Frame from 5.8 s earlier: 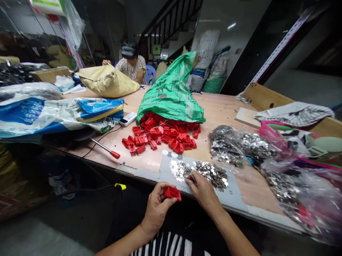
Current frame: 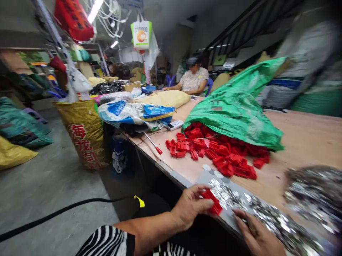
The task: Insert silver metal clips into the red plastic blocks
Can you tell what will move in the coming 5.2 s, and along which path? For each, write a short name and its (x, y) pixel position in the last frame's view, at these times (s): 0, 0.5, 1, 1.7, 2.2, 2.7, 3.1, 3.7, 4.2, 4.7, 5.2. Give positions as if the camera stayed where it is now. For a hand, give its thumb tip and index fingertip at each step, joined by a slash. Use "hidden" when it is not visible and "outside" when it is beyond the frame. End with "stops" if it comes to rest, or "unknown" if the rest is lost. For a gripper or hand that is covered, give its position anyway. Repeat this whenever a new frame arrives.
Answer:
red plastic block: (212, 202) (215, 199) (217, 203) (214, 203) (216, 206) (216, 207) (215, 206) (215, 207) (215, 207) (221, 213) (228, 238)
small yellow-handled screwdriver: (251, 226) (252, 226) (244, 230) (239, 224) (230, 225) (225, 222) (227, 219) (226, 220) (223, 219) (242, 240) (243, 247)
silver metal clip: hidden (234, 213) (224, 215) hidden hidden hidden hidden hidden hidden hidden hidden
left hand: (217, 204)/(213, 190) (219, 201)/(219, 186) (220, 204)/(224, 191) (221, 215)/(220, 199) (218, 216)/(227, 204) (219, 214)/(226, 205) (217, 215)/(224, 204) (217, 214)/(225, 204) (217, 213)/(225, 205) (227, 216)/(221, 204) (226, 227)/(226, 230)
right hand: (235, 219)/(233, 213) (235, 214)/(232, 215) (229, 217)/(225, 220) (238, 224)/(229, 215) (233, 225)/(225, 220) (228, 223)/(220, 219) (233, 222)/(227, 220) (231, 221)/(225, 222) (227, 221)/(222, 220) (248, 246)/(236, 225) (244, 248)/(229, 230)

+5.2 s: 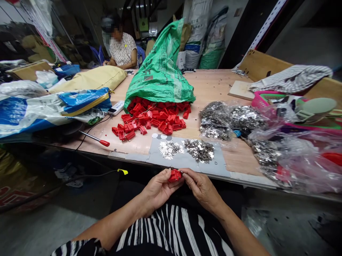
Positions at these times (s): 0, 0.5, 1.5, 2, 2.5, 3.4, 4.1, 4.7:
red plastic block: (130, 135) (130, 135) (130, 135) (130, 135) (136, 142) (150, 160) (159, 165) (163, 156)
small yellow-handled screwdriver: (183, 174) (183, 178) (191, 186) (190, 188) (190, 188) (191, 160) (180, 153) (185, 156)
left hand: (172, 170)/(173, 172) (172, 172)/(173, 172) (163, 179)/(162, 172) (161, 179)/(160, 172) (145, 141)/(142, 130) (156, 160)/(156, 160) (164, 170)/(157, 159) (168, 161)/(165, 154)
right hand: (183, 175)/(175, 170) (183, 181)/(176, 171) (194, 187)/(188, 187) (191, 189)/(189, 193) (190, 191)/(187, 189) (187, 160)/(185, 157) (176, 154)/(176, 155) (177, 155)/(176, 155)

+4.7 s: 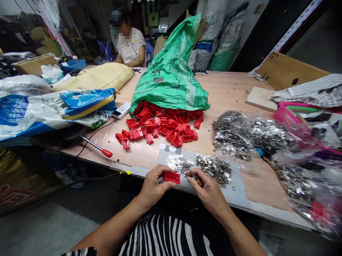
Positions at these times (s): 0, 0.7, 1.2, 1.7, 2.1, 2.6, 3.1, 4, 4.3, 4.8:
red plastic block: (172, 177) (179, 174) (181, 176) (176, 176) (175, 172) (180, 172) (170, 165) (176, 172) (176, 173) (179, 176)
small yellow-handled screwdriver: (197, 178) (196, 184) (199, 185) (206, 182) (218, 181) (208, 173) (206, 179) (205, 178) (203, 182) (201, 180)
silver metal clip: hidden hidden hidden hidden hidden hidden hidden (196, 181) (195, 181) (190, 176)
left hand: (177, 183)/(173, 173) (182, 175)/(183, 164) (183, 177)/(186, 166) (184, 185)/(182, 170) (180, 178)/(184, 165) (177, 170)/(188, 163) (175, 170)/(173, 159) (182, 178)/(179, 166) (182, 179)/(179, 166) (183, 181)/(183, 168)
right hand: (188, 176)/(186, 175) (189, 181)/(184, 181) (188, 184)/(186, 181) (203, 185)/(197, 180) (213, 178)/(209, 175) (207, 174)/(205, 171) (203, 178)/(199, 177) (204, 177)/(200, 175) (201, 180)/(198, 178) (194, 178)/(193, 178)

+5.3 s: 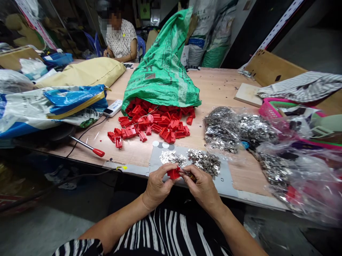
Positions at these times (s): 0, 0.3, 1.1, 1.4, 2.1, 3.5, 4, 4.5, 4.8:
red plastic block: (174, 174) (173, 174) (177, 179) (179, 185) (176, 187) (167, 177) (172, 173) stops
small yellow-handled screwdriver: (189, 174) (188, 175) (192, 178) (193, 184) (202, 182) (195, 167) (193, 173) (193, 177) (195, 177)
silver metal clip: hidden hidden hidden hidden hidden (185, 163) (180, 172) (180, 174) hidden
left hand: (175, 177)/(178, 166) (177, 177)/(178, 166) (182, 184)/(181, 173) (184, 192)/(184, 179) (180, 197)/(179, 183) (171, 181)/(169, 170) (177, 179)/(177, 166) stops
right hand: (183, 173)/(181, 174) (182, 173)/(180, 175) (182, 177)/(187, 178) (185, 184)/(185, 181) (191, 179)/(189, 175) (187, 164)/(188, 167) (181, 172)/(182, 171) (181, 174)/(182, 172) (187, 174)/(185, 172)

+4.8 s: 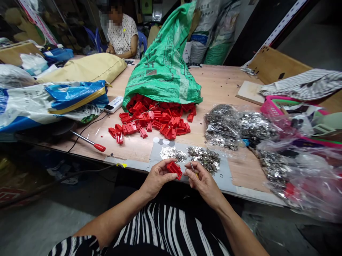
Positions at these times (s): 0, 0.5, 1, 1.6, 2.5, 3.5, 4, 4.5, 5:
red plastic block: (174, 169) (174, 171) (174, 172) (175, 172) (175, 179) (169, 186) hidden hidden hidden
small yellow-handled screwdriver: (195, 173) (186, 178) (183, 178) (181, 177) (185, 183) (190, 177) (198, 169) (188, 170) (188, 170)
left hand: (178, 176)/(177, 160) (177, 176)/(182, 166) (177, 176)/(181, 166) (176, 175)/(181, 167) (173, 173)/(172, 176) (169, 185)/(171, 183) (171, 192)/(174, 190) (169, 140)/(169, 133) (171, 135)/(170, 135)
right hand: (187, 169)/(185, 167) (186, 178)/(182, 177) (185, 177)/(180, 177) (184, 177)/(179, 178) (184, 185)/(177, 170) (185, 177)/(182, 175) (194, 169)/(191, 167) (185, 169)/(183, 168) (186, 168)/(183, 167)

